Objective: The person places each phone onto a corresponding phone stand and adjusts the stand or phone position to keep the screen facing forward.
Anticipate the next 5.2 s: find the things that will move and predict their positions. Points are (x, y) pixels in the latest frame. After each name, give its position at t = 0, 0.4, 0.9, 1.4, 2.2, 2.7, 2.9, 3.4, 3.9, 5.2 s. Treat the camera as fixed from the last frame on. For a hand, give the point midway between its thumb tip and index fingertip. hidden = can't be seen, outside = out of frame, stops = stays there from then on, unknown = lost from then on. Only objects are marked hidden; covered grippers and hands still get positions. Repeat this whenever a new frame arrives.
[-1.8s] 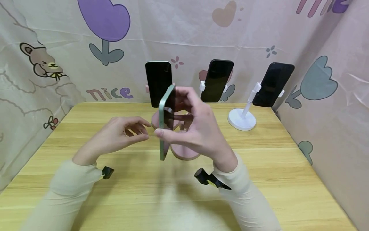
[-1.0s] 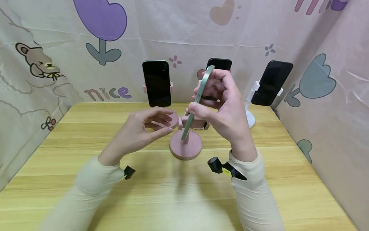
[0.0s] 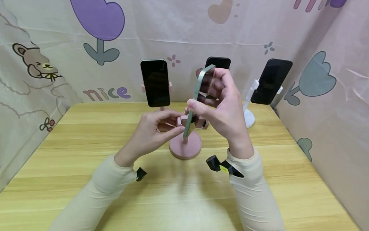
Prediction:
light green smartphone: (198, 101) (204, 97) (206, 96) (210, 96) (212, 101) (209, 102) (209, 102) (205, 103) (203, 102) (197, 113)
right hand: (193, 86) (198, 84) (200, 83) (203, 82) (209, 91) (206, 92) (204, 92) (198, 94) (194, 92) (187, 104)

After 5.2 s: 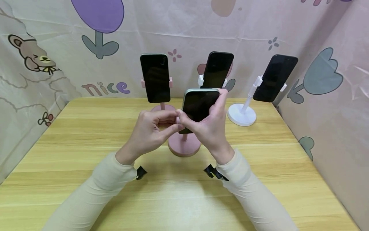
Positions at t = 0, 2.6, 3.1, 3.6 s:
light green smartphone: (198, 110) (196, 113) (195, 111) (190, 104)
left hand: (179, 124) (179, 123) (177, 121) (172, 112)

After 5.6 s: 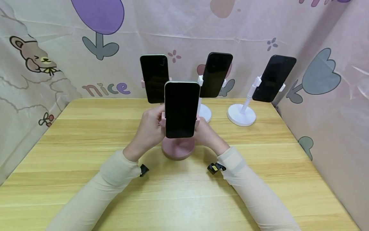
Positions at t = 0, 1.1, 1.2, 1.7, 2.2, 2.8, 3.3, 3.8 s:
light green smartphone: (182, 109) (172, 116) (169, 115) (144, 113) (124, 106) (96, 95) (82, 88) hidden
pink phone stand: (179, 142) (173, 147) (170, 147) (154, 144) (138, 137) (117, 128) (104, 122) hidden
left hand: (170, 114) (160, 121) (156, 122) (131, 121) (109, 119) (82, 111) (70, 104) unknown
right hand: (179, 125) (174, 136) (174, 136) (173, 134) (179, 135) (186, 132) stops

